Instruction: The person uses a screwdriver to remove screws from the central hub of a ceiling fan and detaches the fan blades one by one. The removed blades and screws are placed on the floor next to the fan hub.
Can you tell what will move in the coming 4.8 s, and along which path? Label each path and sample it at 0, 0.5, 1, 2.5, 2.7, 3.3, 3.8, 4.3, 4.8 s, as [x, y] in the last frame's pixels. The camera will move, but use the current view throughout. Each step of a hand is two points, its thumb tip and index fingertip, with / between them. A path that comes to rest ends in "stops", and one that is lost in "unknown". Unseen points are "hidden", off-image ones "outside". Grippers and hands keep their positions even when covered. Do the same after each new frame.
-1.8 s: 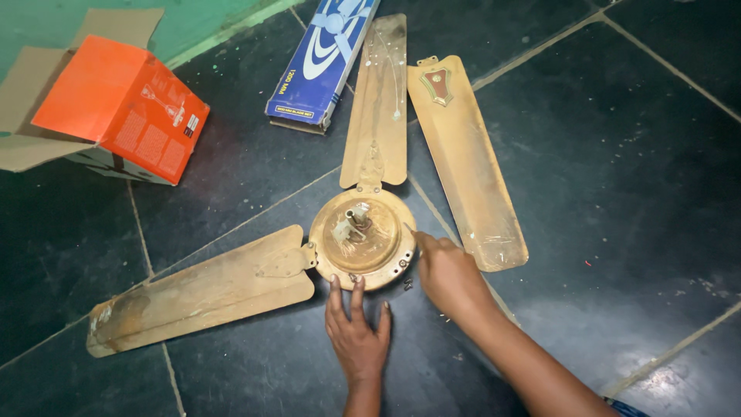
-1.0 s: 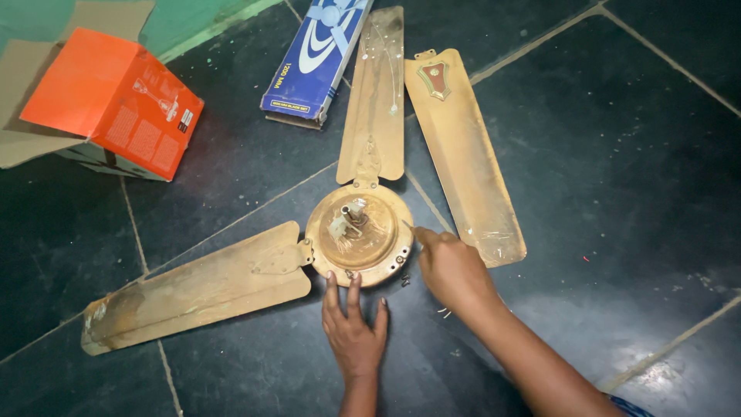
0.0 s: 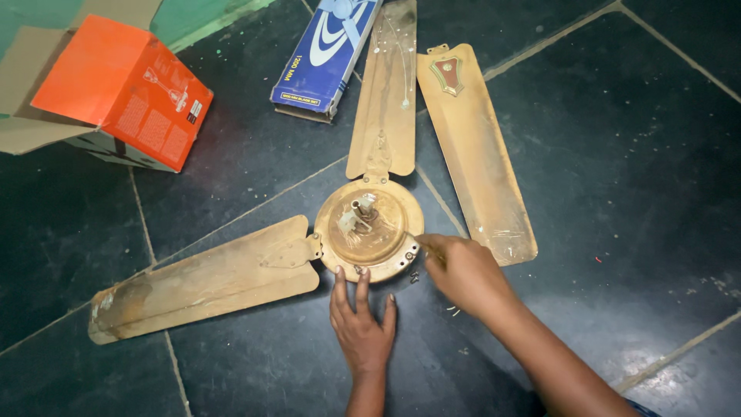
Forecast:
yellow screwdriver: [428, 249] [421, 241] [417, 245] [393, 278] [434, 240] [448, 224] [447, 222] [447, 226] [476, 191]
small metal screw: [358, 270] [358, 270] [358, 270] [358, 270] [358, 270] [358, 270] [361, 266] [364, 271] [379, 272]
left hand: [390, 296]/[363, 270] [390, 297]/[364, 270] [390, 296]/[364, 270] [392, 295]/[364, 269] [390, 297]/[364, 270] [371, 274]/[346, 259] [368, 270]/[351, 261] [373, 272]/[357, 271] [385, 282]/[375, 275]
right hand: [428, 256]/[420, 238] [428, 255]/[422, 233] [424, 269]/[419, 246] [412, 295]/[394, 273] [429, 246]/[415, 222] [443, 226]/[433, 201] [442, 224]/[432, 202] [441, 231]/[433, 209] [485, 204]/[475, 183]

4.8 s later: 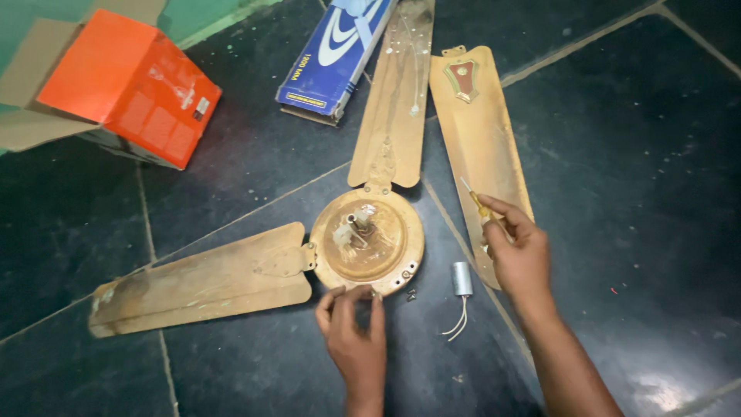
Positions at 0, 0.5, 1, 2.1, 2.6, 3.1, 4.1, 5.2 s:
yellow screwdriver: [482, 208] [482, 206] [470, 211] [443, 230] [440, 231] [435, 244] [444, 242] [422, 256]
left hand: [376, 301]/[366, 293] [456, 279]/[453, 272] [456, 258]/[452, 251] [379, 297]/[327, 273] [374, 297]/[324, 274] [376, 299]/[338, 276] [396, 306]/[390, 285] [400, 307]/[389, 284]
right hand: [490, 224]/[481, 199] [490, 222]/[483, 197] [477, 227]/[471, 203] [450, 240]/[445, 225] [456, 241]/[446, 231] [436, 257]/[431, 235] [431, 247]/[433, 236] [411, 267]/[408, 232]

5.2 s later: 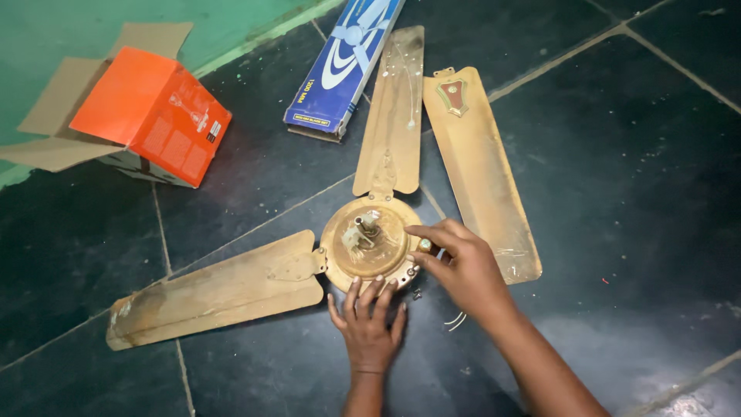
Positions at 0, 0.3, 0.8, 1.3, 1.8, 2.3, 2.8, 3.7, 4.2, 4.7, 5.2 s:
yellow screwdriver: [423, 248] [418, 250] [420, 244] [420, 240] [410, 246] [396, 250] [394, 253] [384, 259] [384, 262] [381, 266] [380, 267]
small metal screw: [321, 251] [321, 251] [321, 251] [321, 251] [321, 251] [321, 251] [321, 251] [321, 251] [321, 251] [340, 285] [343, 285]
left hand: [403, 305]/[393, 282] [403, 305]/[392, 282] [405, 306]/[394, 283] [405, 306]/[392, 282] [388, 309]/[363, 292] [298, 291]/[310, 284] [320, 299]/[326, 295] [368, 332]/[370, 323] [356, 332]/[352, 331] [337, 290]/[334, 281] [342, 284]/[336, 286]
right hand: [413, 259]/[408, 227] [410, 261]/[402, 227] [415, 253]/[425, 234] [414, 249]/[422, 230] [421, 246]/[419, 223] [414, 247]/[414, 229] [413, 247]/[412, 230] [402, 254]/[399, 237] [404, 256]/[401, 240] [400, 260]/[397, 243] [399, 261]/[395, 245]

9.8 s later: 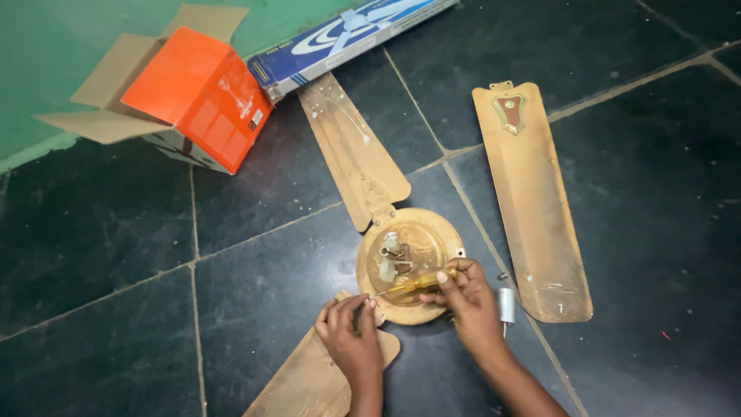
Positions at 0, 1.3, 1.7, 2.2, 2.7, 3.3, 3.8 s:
yellow screwdriver: [420, 281] [416, 285] [418, 284] [418, 286] [470, 260] [544, 235] [679, 224]
small metal screw: [370, 298] [365, 302] [368, 303] [369, 304] [369, 308] [375, 300] [525, 300]
left hand: [370, 305]/[364, 299] [366, 307]/[360, 300] [372, 310]/[364, 302] [373, 309]/[367, 305] [372, 307]/[365, 305] [376, 301]/[371, 297] [527, 303]/[519, 299]
right hand: [443, 274]/[445, 265] [444, 274]/[445, 267] [445, 274]/[444, 266] [445, 275]/[444, 267] [505, 252]/[502, 246] [583, 231]/[580, 232] [739, 236]/[727, 233]

